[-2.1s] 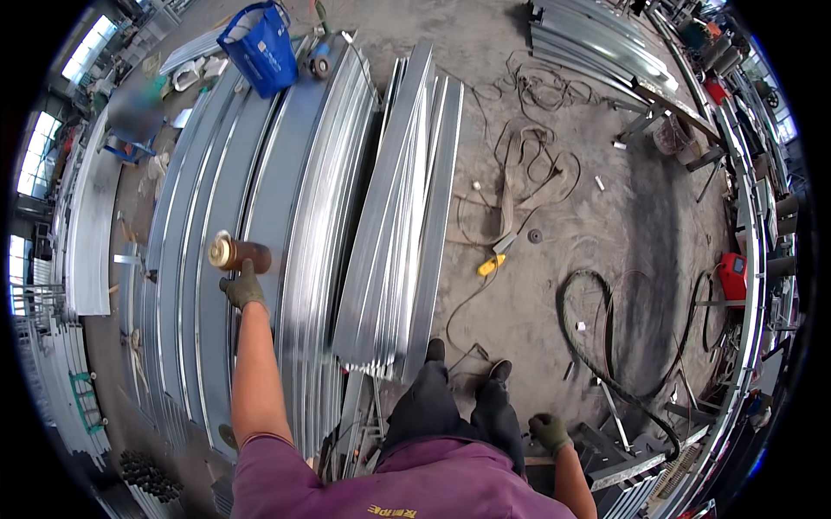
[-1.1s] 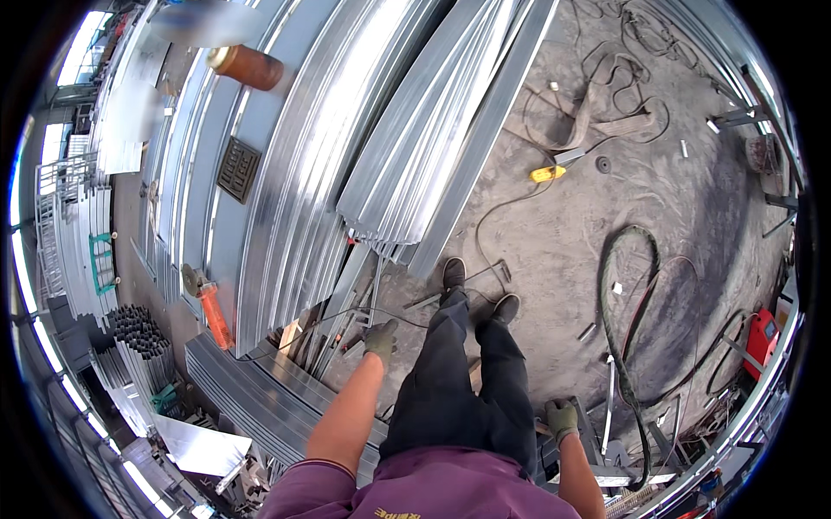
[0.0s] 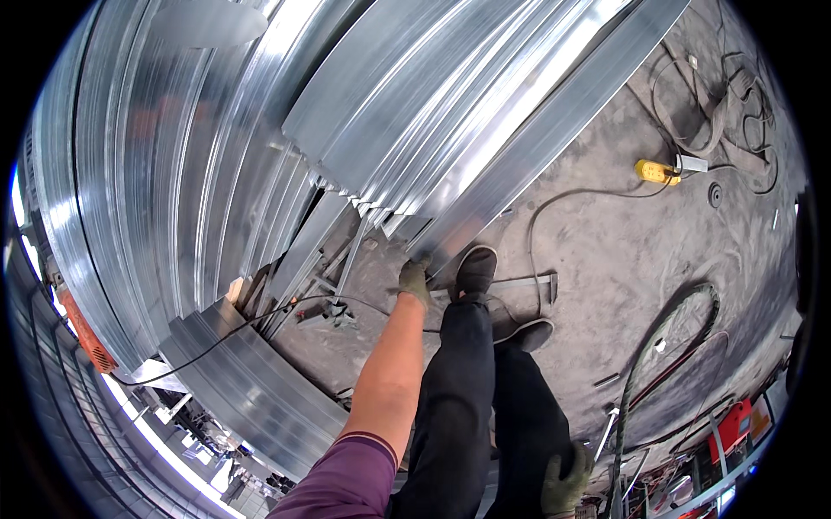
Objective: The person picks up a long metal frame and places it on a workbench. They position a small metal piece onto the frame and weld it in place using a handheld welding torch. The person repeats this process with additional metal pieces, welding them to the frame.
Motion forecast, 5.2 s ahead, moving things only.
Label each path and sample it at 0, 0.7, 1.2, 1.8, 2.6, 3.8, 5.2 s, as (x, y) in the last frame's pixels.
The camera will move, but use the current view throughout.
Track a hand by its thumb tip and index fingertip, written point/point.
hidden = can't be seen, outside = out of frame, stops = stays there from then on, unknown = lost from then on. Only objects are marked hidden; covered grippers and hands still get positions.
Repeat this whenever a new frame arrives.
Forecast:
long galvanized metal channel: (571, 110) (603, 125) (709, 138) (799, 247) hidden hidden hidden
long galvanized metal channel: (571, 110) (603, 125) (709, 138) (799, 247) hidden hidden hidden
left hand: (427, 256)/(423, 255) (444, 301)/(444, 301) (510, 424)/(502, 407) (410, 406)/(405, 388) (768, 134)/(746, 149) unknown
right hand: (556, 457)/(577, 441) (540, 458)/(557, 444) (555, 396)/(535, 382) (674, 433)/(648, 426) outside/(654, 497) outside unknown

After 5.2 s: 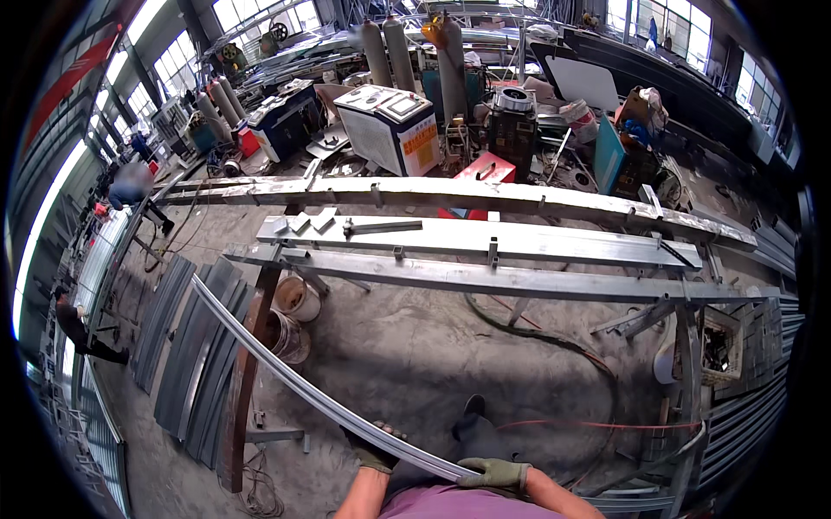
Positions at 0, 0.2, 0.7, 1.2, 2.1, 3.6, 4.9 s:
long galvanized metal channel: (309, 394) (316, 365) (378, 302) (393, 284) (432, 277) (526, 332) (412, 319)
long galvanized metal channel: (313, 388) (320, 360) (381, 290) (395, 265) (428, 254) (533, 288) (448, 275)
left hand: (347, 427)/(376, 428) (371, 399)/(396, 395) (411, 341)/(444, 330) (432, 299)/(453, 296) (473, 268)/(481, 280) (431, 300)/(450, 315) (441, 307)/(447, 318)
right hand: (458, 485)/(455, 469) (480, 455)/(476, 436) (524, 363)/(516, 359) (539, 321)/(529, 321) (565, 274)/(555, 274) (536, 291)/(533, 295) (539, 300)/(532, 286)

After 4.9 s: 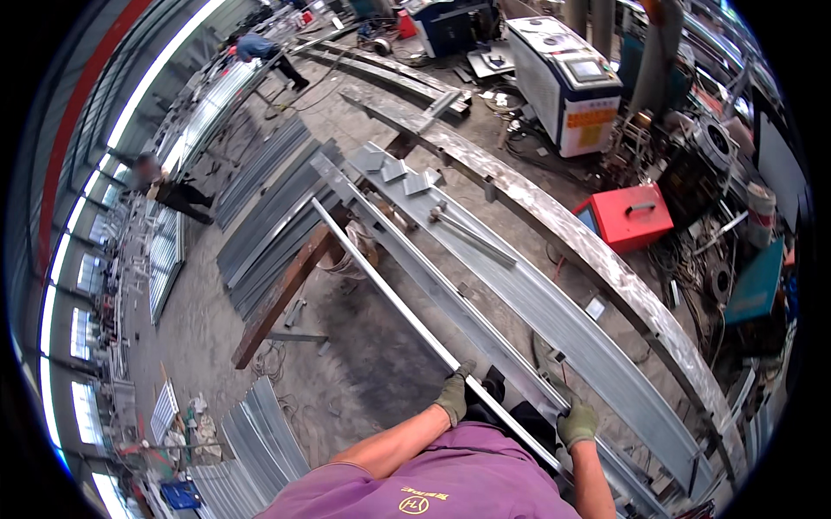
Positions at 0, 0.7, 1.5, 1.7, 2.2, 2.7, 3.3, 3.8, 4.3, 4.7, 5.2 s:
long galvanized metal channel: (439, 352) (440, 336) (453, 349) (454, 347) (559, 450) (559, 437) (597, 467) (617, 495) (622, 495) (627, 483) (614, 478)
long galvanized metal channel: (493, 346) (478, 324) (478, 324) (478, 324) (478, 324) (478, 324) (478, 324) (624, 471) (632, 471) (631, 468) (624, 461)
left hand: (471, 361)/(471, 371) (481, 367)/(489, 371) (492, 375)/(485, 394) (494, 376)/(488, 394) (485, 372)/(475, 385) (484, 347)/(470, 360) (473, 374)/(467, 383) (620, 459)/(637, 442) (626, 474)/(634, 460) (623, 469)/(629, 461) (618, 464)/(622, 455)
right hand: (561, 418)/(572, 398) (561, 455)/(571, 447) (555, 462)/(562, 444) (552, 467)/(559, 448) (558, 459)/(560, 452) (554, 444)/(554, 441) (556, 443)/(564, 430) outside outside outside outside

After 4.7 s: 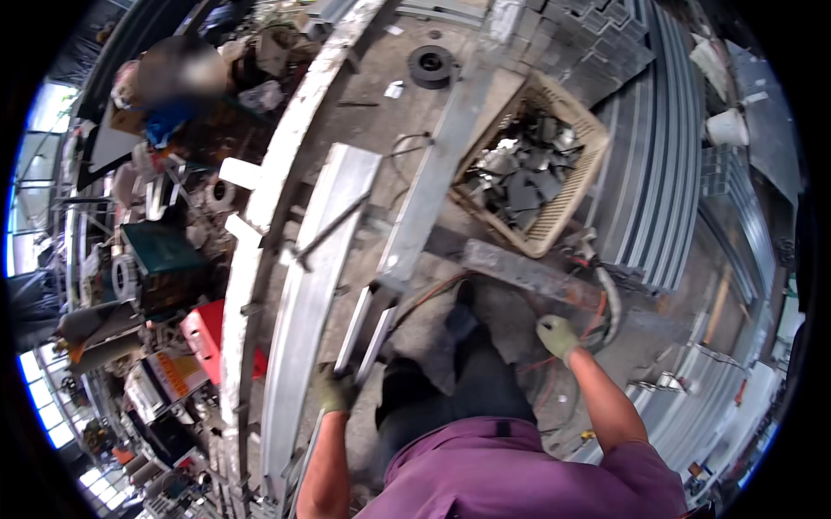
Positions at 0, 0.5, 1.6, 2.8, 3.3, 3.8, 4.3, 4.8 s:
small metal end piece: hidden hidden (499, 221) (401, 285) (399, 283) (399, 290) stops
left hand: (349, 372)/(340, 368) (348, 377)/(339, 376) (357, 365)/(344, 365) (368, 371)/(357, 354) (367, 371)/(356, 353) (370, 317)/(356, 294) (388, 288)/(389, 275) (388, 294)/(384, 274)
right hand: (539, 326)/(538, 325) (534, 225)/(535, 205) (512, 226)/(500, 219) (398, 295)/(406, 277) (402, 295)/(411, 283) (395, 317)/(415, 280) (378, 321)/(407, 314) (374, 321)/(399, 310)

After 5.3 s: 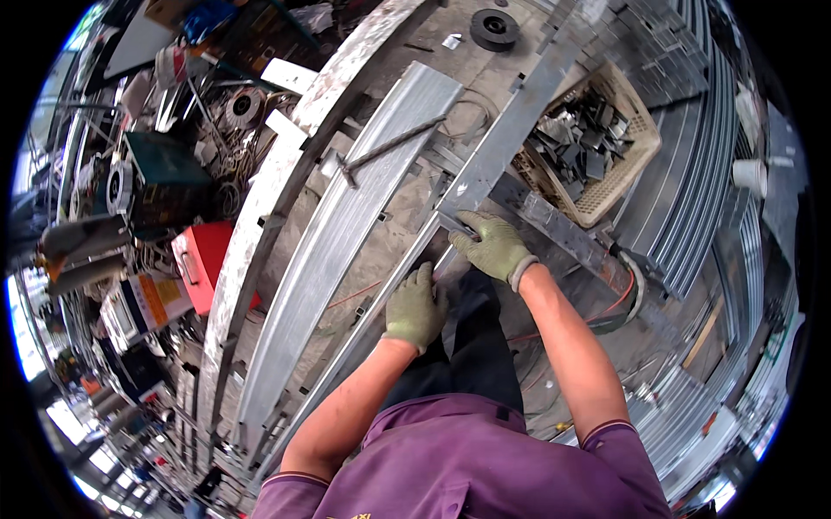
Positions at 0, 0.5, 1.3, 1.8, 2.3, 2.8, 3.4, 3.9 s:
long galvanized metal channel: (351, 348) (351, 348) (353, 345) (350, 347) (349, 346) (349, 338) (355, 329) (359, 327)
left hand: (442, 288)/(427, 269) (442, 291)/(432, 279) (414, 281)/(406, 265) (416, 284)/(407, 268) (415, 283)/(407, 264) (416, 286)/(411, 258) (415, 296)/(408, 264) (414, 300)/(406, 267)
right hand: (457, 235)/(460, 215) (456, 231)/(463, 217) (455, 227)/(470, 223) (454, 230)/(466, 217) (461, 230)/(469, 226) (461, 234)/(471, 222) (467, 242)/(479, 232) (459, 248)/(469, 237)

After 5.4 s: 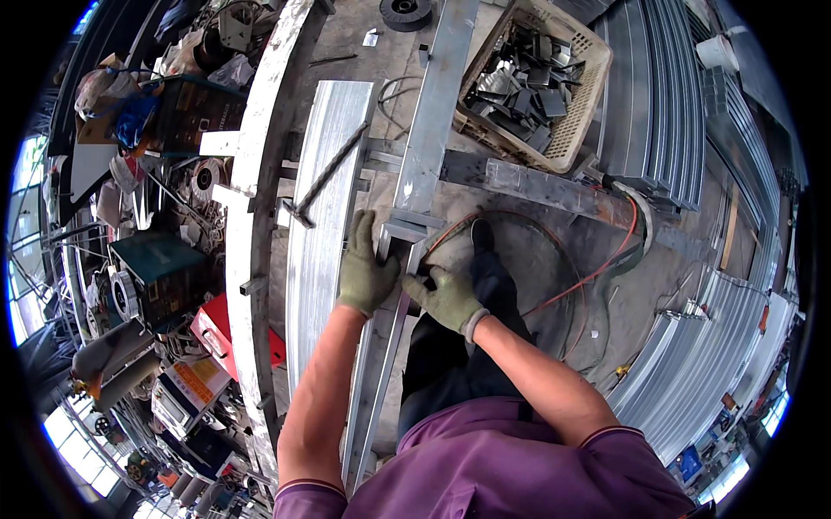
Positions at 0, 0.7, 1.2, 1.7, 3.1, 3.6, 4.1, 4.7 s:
long galvanized metal channel: (380, 389) (381, 381) (381, 394) (364, 395) (380, 384) (376, 382) (377, 382) (366, 379)
small metal end piece: (405, 231) (405, 231) (412, 227) (418, 219) (420, 220) (414, 222) stops
left hand: (395, 249)/(372, 216) (413, 298)/(397, 294) (426, 297)/(408, 286) (419, 293)/(389, 270) (405, 264)/(383, 243) (402, 264)/(381, 246) stops
right hand: (406, 284)/(420, 280) (457, 250)/(456, 240) (418, 230)/(413, 219) (422, 224)/(415, 212) (425, 219)/(415, 215) (415, 232)/(416, 213) (415, 230)/(416, 213) (413, 233)/(412, 219)

